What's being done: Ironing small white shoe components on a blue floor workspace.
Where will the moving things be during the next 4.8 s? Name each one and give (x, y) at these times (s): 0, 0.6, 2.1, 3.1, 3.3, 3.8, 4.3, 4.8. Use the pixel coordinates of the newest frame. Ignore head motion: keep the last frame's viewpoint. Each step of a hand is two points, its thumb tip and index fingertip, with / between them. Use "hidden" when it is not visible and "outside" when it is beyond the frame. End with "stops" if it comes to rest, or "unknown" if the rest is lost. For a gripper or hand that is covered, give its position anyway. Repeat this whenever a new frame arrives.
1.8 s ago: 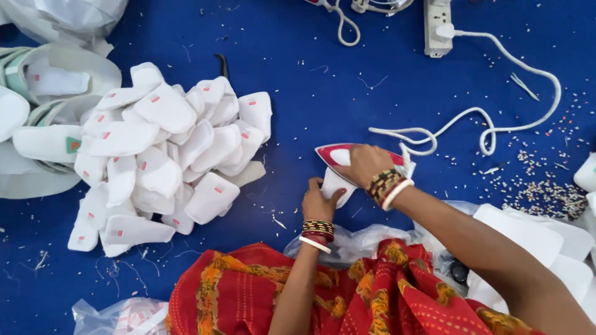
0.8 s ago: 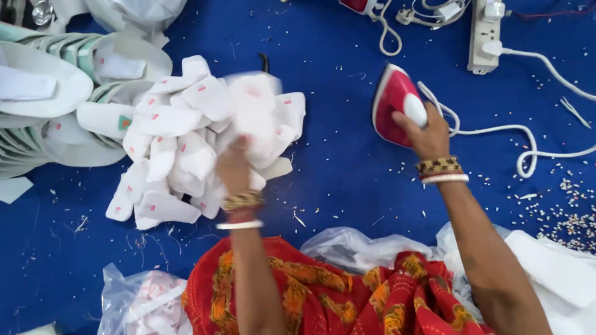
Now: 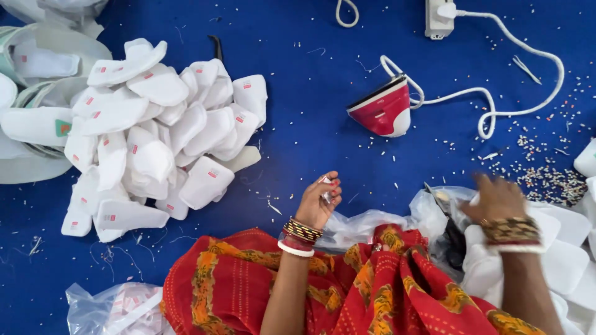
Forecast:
pink and white iron: (384, 109) (384, 109) (384, 109) (352, 139) (351, 135) (346, 148) (350, 153) (343, 69)
white shoe tongue: hidden (333, 169) (326, 173) (329, 169) (329, 167) (330, 171) (330, 174) (178, 100)
bunch of small red and white labels: (326, 189) (302, 179) hidden hidden hidden hidden hidden hidden
left hand: (330, 184)/(335, 175) (303, 172)/(308, 156) (326, 183)/(325, 158) (331, 180)/(329, 155) (329, 177)/(328, 159) (332, 174)/(309, 173) (333, 176)/(313, 176) (178, 143)/(171, 132)
right hand: (456, 199)/(472, 173) (354, 181)/(338, 171) (328, 156)/(321, 159) (329, 147)/(350, 133) (324, 145)/(344, 132) (319, 155)/(340, 144) (326, 160)/(345, 148) (344, 88)/(363, 78)

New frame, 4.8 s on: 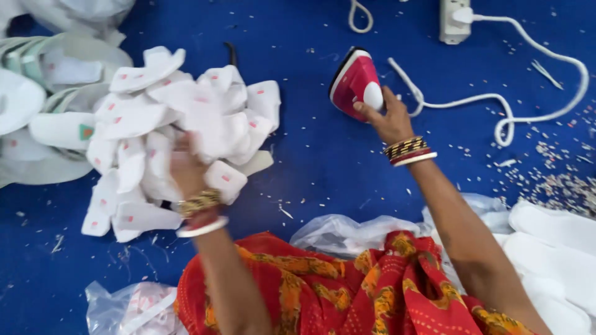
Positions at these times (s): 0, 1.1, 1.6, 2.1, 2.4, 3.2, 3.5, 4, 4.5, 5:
pink and white iron: (357, 86) (368, 114) (368, 114) (368, 114) (368, 114) (368, 114) (368, 114) (368, 114) (368, 114) (367, 104)
white shoe tongue: (200, 114) (186, 106) stops
white shoe tongue: hidden (504, 192) (342, 172) (345, 179) (345, 179) (345, 179) (344, 183) (347, 182) stops
bunch of small red and white labels: hidden (318, 198) (306, 198) (325, 196) (327, 188) hidden hidden hidden hidden hidden
left hand: (198, 153)/(193, 143) (326, 192)/(328, 186) (315, 192)/(317, 189) (336, 190)/(339, 187) (342, 182)/(343, 180) (305, 205)/(312, 205) (356, 201)/(347, 193) (353, 201)/(346, 172) (357, 201)/(343, 167) (358, 201)/(343, 166)
right hand: (356, 104)/(376, 94) (542, 195)/(530, 181) (328, 183)/(320, 173) (354, 175)/(354, 171) (355, 172)/(351, 170) (301, 176)/(297, 170) (341, 174)/(341, 172) (351, 166)/(355, 159) (353, 169)/(356, 159) (368, 130)/(377, 116)

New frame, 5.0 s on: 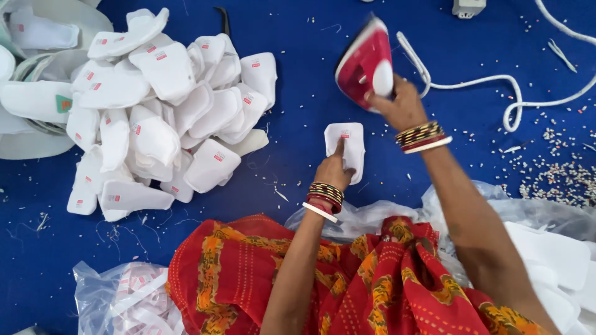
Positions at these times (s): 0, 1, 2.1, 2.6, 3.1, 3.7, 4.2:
pink and white iron: (366, 67) (357, 131) (369, 54) (381, 75) stops
white shoe tongue: (345, 151) (341, 153) (291, 123) (94, 46) stops
white shoe tongue: hidden hidden hidden hidden hidden (348, 150) (332, 148)
bunch of small red and white labels: hidden hidden hidden (248, 177) (291, 191) (310, 185) (311, 179)
bunch of white tongues with green logo: hidden hidden hidden outside outside (540, 201) (540, 201)
left hand: (353, 172)/(339, 136) (353, 169)/(326, 164) (282, 149)/(274, 152) (247, 166)/(250, 152) (290, 185)/(299, 172) (310, 174)/(319, 171) (325, 173)/(329, 170)
right hand: (368, 95)/(377, 80) (332, 136)/(359, 131) (369, 79)/(385, 65) (494, 109)/(504, 95) (588, 168)/outside (356, 155)/(360, 146) (333, 165)/(333, 162)

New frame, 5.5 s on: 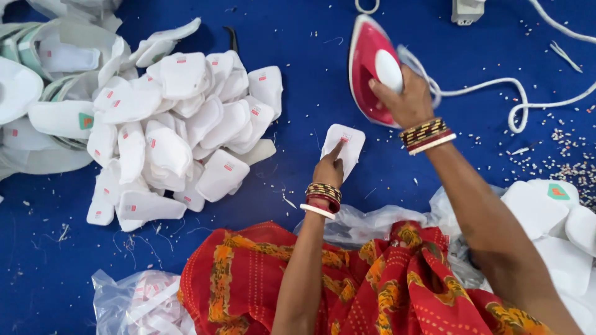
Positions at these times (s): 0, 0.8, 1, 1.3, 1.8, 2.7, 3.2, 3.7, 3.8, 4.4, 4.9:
pink and white iron: (377, 72) (363, 109) (362, 140) (355, 119) (356, 93) (384, 81) stops
white shoe tongue: (342, 152) (341, 150) (339, 158) (341, 153) (345, 156) (264, 47) stops
white shoe tongue: hidden hidden hidden hidden hidden (521, 208) (444, 171) (347, 152) stops
bunch of small red and white labels: hidden hidden hidden hidden hidden (314, 189) (325, 183) (323, 181) (326, 179) hidden hidden
left hand: (339, 160)/(342, 140) (349, 166)/(331, 170) (350, 168)/(330, 169) (343, 165)/(322, 161) (333, 165)/(321, 167) (318, 187)/(323, 175) (323, 182)/(336, 161) (327, 177)/(330, 159) (330, 177)/(332, 159) (345, 163)/(346, 159) (351, 165)/(346, 143)
right hand: (372, 82)/(386, 70) (339, 114)/(362, 108) (336, 145)/(361, 138) (329, 123)/(351, 114) (337, 108)/(362, 93) (533, 201)/(548, 181) (445, 150)/(444, 144) (362, 154)/(359, 148) (344, 183)/(339, 169) (352, 142)/(351, 138) (353, 140)/(356, 136)

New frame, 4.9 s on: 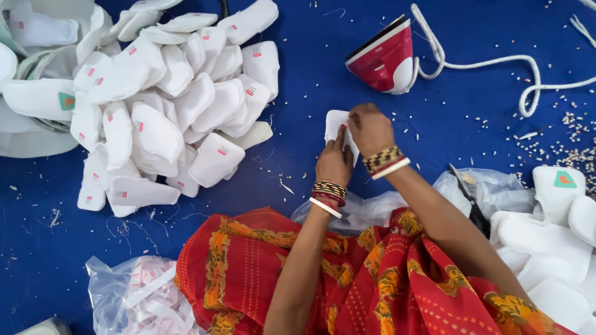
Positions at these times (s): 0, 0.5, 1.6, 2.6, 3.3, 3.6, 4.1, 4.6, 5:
pink and white iron: (384, 58) (376, 48) (355, 109) (372, 50) (379, 56) stops
white shoe tongue: (342, 138) (345, 138) (342, 143) (115, 69) (120, 49) stops
bunch of small red and white labels: hidden hidden hidden hidden (335, 171) (337, 170) (327, 165) (328, 159) (329, 152)
left hand: (347, 147)/(342, 124) (347, 146)/(342, 121) (348, 151)/(324, 149) (140, 144)/(138, 133) (334, 173)/(342, 150) (335, 169)/(343, 147) (334, 165)/(333, 150) (341, 156)/(335, 140) (341, 145)/(346, 139)
right hand: (349, 121)/(352, 117) (372, 64)/(389, 49) (330, 118)/(351, 101) (368, 68)/(386, 59) (558, 182)/(579, 171) (557, 182)/(593, 175) (372, 138)/(382, 117) (349, 153)/(354, 145) (356, 124)/(361, 122)

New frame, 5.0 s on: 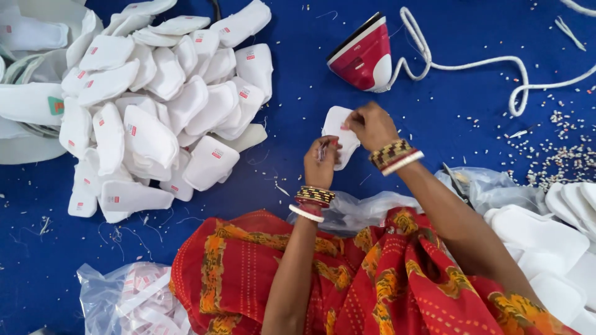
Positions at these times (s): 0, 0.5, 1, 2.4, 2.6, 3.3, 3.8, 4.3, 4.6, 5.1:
pink and white iron: (363, 57) (363, 57) (364, 54) (350, 98) (367, 129) (380, 47) (391, 67) stops
white shoe tongue: (340, 136) (337, 130) (343, 134) (337, 138) (337, 140) (114, 127) (71, 176) stops
white shoe tongue: hidden hidden hidden hidden hidden hidden hidden (433, 148) (362, 130) (357, 134)
bunch of small red and white labels: (322, 152) hidden hidden hidden hidden hidden (309, 171) (319, 172) (312, 170) (329, 166)
left hand: (334, 144)/(338, 139) (347, 148)/(342, 120) (347, 149)/(344, 121) (348, 151)/(317, 144) (348, 152)/(320, 147) (168, 162)/(170, 157) (306, 164)/(310, 154) (317, 168)/(331, 146) (315, 163)/(319, 145) (337, 160)/(343, 151)
right hand: (347, 124)/(352, 122) (349, 116)/(355, 117) (363, 83)/(383, 62) (326, 103)/(353, 95) (344, 127)/(369, 116) (371, 70)/(388, 57) (481, 184)/(490, 168) (414, 167)/(403, 151) (342, 147)/(332, 141) (360, 144)/(356, 142)

